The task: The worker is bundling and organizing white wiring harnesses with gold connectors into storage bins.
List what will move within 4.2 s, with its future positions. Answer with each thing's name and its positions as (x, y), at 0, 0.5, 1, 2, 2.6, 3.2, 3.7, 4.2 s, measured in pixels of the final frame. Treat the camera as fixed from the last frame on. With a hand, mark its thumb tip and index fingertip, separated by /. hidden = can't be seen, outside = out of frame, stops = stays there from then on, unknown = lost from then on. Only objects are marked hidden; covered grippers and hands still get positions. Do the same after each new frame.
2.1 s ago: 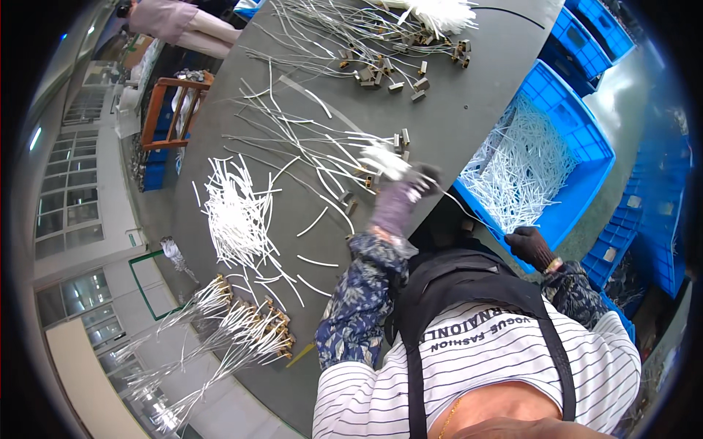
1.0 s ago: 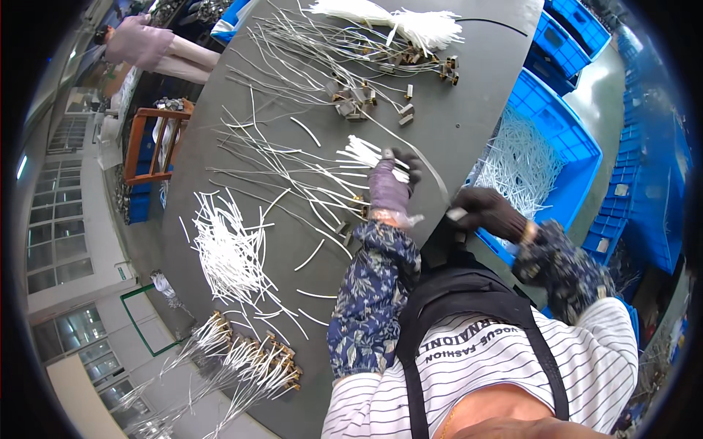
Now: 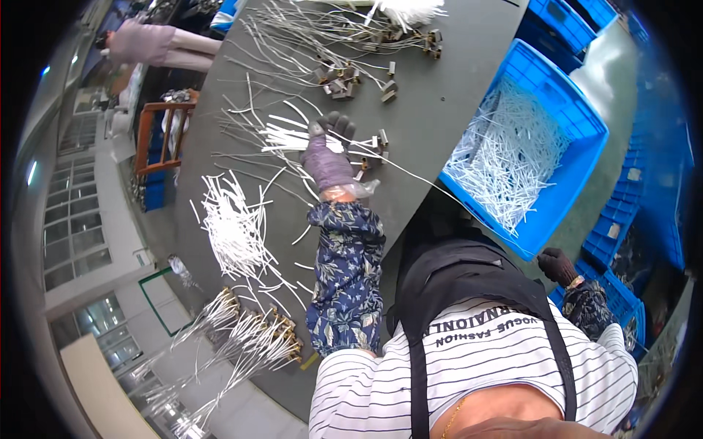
handful of white sleeves: (292, 137) (269, 144) (314, 171) (312, 158) (273, 144) (298, 143) (321, 175) (340, 242)
wire with metal connector: (428, 183) (421, 188) (331, 173) hidden hidden hidden hidden hidden
wire with metal connector: hidden hidden hidden (408, 190) (409, 189) (411, 184) (303, 169) (317, 157)
left hand: (313, 124)/(323, 121) (297, 134)/(313, 131) (336, 162)/(340, 168) (328, 149)/(338, 147) (285, 137)/(295, 133) (320, 141)/(333, 135) (337, 169)/(339, 177) (348, 246)/(342, 255)
right hand: (540, 257)/(541, 264) (532, 245)/(533, 253) (435, 194)/(435, 191) (511, 234)/(516, 236) (525, 238)/(531, 244) (517, 224)/(522, 228) (400, 184)/(401, 171) (388, 132)/(388, 118)

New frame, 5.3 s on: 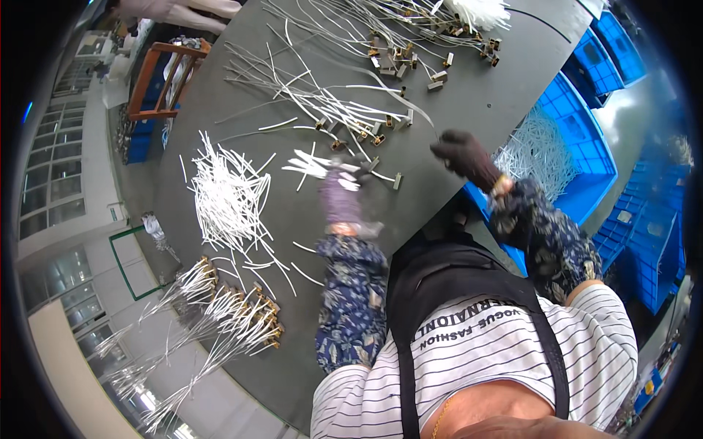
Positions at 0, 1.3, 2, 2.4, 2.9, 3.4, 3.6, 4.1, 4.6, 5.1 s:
handful of white sleeves: (314, 167) (393, 164) (301, 161) (325, 150) (318, 143) (401, 121) (404, 108) (291, 90) (306, 133) (313, 135)
wire with metal connector: (373, 77) (445, 178) (325, 87) (325, 87) hidden hidden hidden hidden hidden hidden
wire with metal connector: hidden hidden hidden hidden hidden (410, 87) (461, 164) (446, 179) (390, 163) (335, 83)
left hand: (336, 153)/(348, 155) (430, 169)/(436, 167) (327, 158)/(332, 160) (343, 140)/(359, 140) (332, 146)/(332, 151) (424, 126)/(434, 130) (426, 110)/(437, 116) (324, 82)/(335, 81) (356, 128)/(367, 136) (341, 140)/(346, 150)
right hand: (434, 147)/(439, 152) (514, 246)/(517, 250) (379, 147)/(375, 133) (392, 178)/(388, 166) (419, 127)/(421, 97) (473, 170)/(476, 169) (517, 254)/(518, 256) (525, 268)/(527, 271) (492, 220)/(491, 219) (426, 95)/(424, 77)

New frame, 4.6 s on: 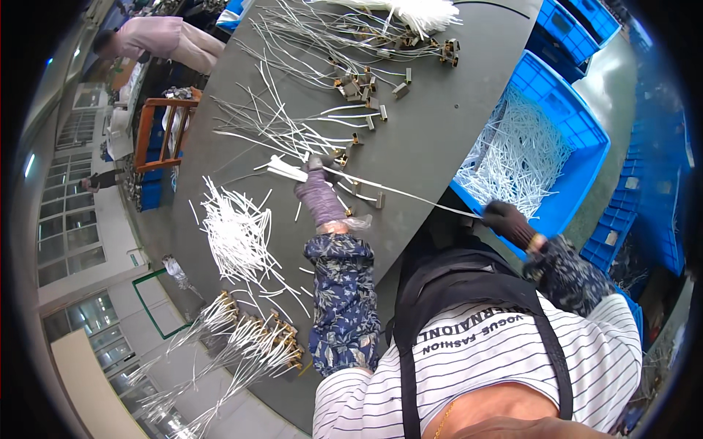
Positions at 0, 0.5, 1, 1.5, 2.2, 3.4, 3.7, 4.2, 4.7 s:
handful of white sleeves: (288, 169) (298, 169) (375, 132) (275, 129) (252, 166) (261, 173) (299, 189) (412, 183) (357, 177)
wire with metal connector: (368, 183) (308, 118) hidden hidden hidden hidden hidden hidden hidden
wire with metal connector: hidden hidden (429, 154) (427, 176) (413, 187) (418, 195) (409, 178) (394, 169) (324, 187)
left hand: (331, 157)/(343, 162) (323, 169)/(331, 177) (399, 128)/(408, 130) (297, 107)/(309, 106) (275, 145)/(287, 141) (280, 152)/(293, 150) (311, 166)/(321, 162) (433, 188)/(432, 185) (376, 175)/(377, 179)
right hand: (482, 218)/(482, 217) (395, 110)/(390, 93) (504, 249)/(508, 247) (528, 270)/(530, 269) (526, 261)/(530, 261) (530, 256)/(533, 256) (532, 252)/(536, 251) (513, 232)/(518, 229) (401, 203)/(400, 174)

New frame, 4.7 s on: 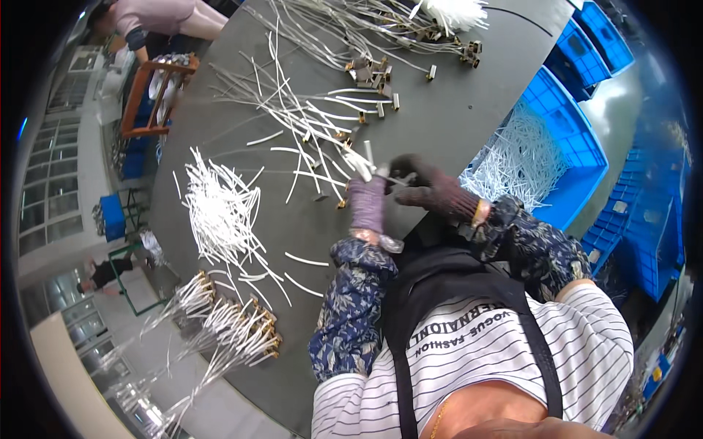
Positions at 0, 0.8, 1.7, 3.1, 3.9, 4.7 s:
handful of white sleeves: (359, 164) (365, 129) (370, 164) (381, 121) (282, 115) (282, 146)
wire with metal connector: hidden (433, 176) (412, 174) hidden hidden hidden
wire with metal connector: hidden hidden hidden (471, 132) (436, 196) (373, 170)
left hand: (380, 163)/(379, 168) (393, 121)/(405, 123) (396, 154)/(406, 161) (412, 141)/(416, 136) (315, 107)/(324, 102) (334, 142)/(344, 144)
right hand: (405, 196)/(405, 166) (510, 274)/(511, 271) (507, 251)/(508, 248) (498, 258)/(498, 251) (526, 276)/(529, 277) (489, 218)/(488, 220)

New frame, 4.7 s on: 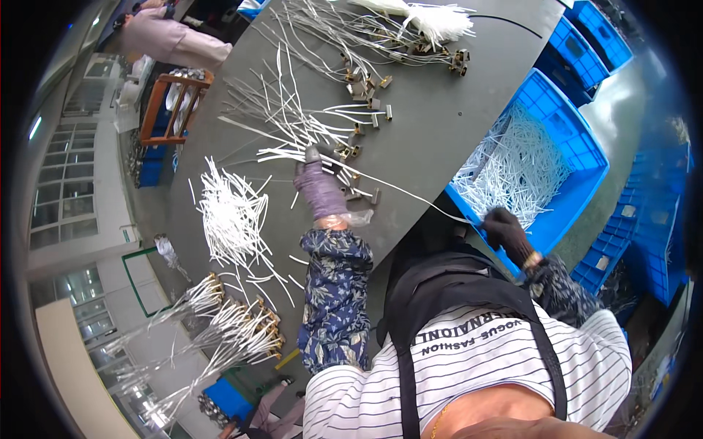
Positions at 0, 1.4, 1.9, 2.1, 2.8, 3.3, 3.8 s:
handful of white sleeves: (285, 155) (277, 119) (401, 156) (292, 158) (302, 167) (299, 130) (232, 130)
wire with metal connector: hidden (416, 185) (430, 185) (369, 178) hidden hidden hidden
wire with metal connector: hidden hidden hidden hidden (298, 52) (370, 163) (381, 186)
left hand: (331, 151)/(341, 152) (304, 111)/(310, 111) (411, 159)/(416, 163) (337, 153)/(353, 153) (318, 177)/(328, 182) (321, 128)/(331, 129) (254, 127)/(263, 124)
right hand: (483, 221)/(483, 224) (515, 273)/(516, 278) (508, 259)/(509, 263) (490, 238)/(493, 240) (320, 95)/(324, 87) (480, 251)/(482, 257) (505, 257)/(510, 265)

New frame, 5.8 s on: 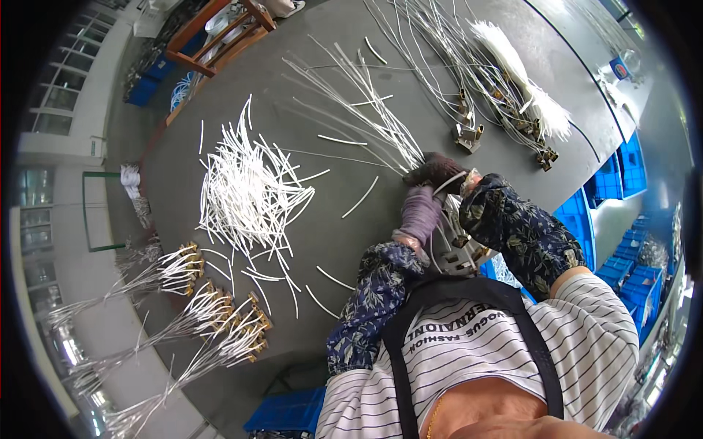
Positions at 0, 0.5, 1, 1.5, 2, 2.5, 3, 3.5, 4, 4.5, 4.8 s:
bundle of sleeved wires with gold connectors: (409, 154) (456, 139) (493, 121) (485, 112) (483, 88) (528, 149) (415, 152) (421, 127) (449, 149) (353, 243) (395, 247)
left hand: (444, 193)/(434, 192) (416, 206)/(409, 200) (350, 139)/(334, 121) (314, 200)/(302, 197) (528, 122)/(360, 16) (608, 174)/(566, 66) (506, 120)/(481, 68) (506, 133)/(493, 126) (547, 189)/(516, 145) (380, 203)/(392, 193) (403, 278)/(415, 223)
right hand: (411, 182)/(414, 170) (462, 167)/(465, 171) (500, 163)/(504, 162) (493, 154)/(494, 153) (483, 145)/(467, 115) (455, 166)/(442, 134) (511, 162)/(480, 82) (457, 136)/(421, 76) (578, 140)/(553, 82) (462, 75)/(450, 61) (404, 170)/(407, 158)

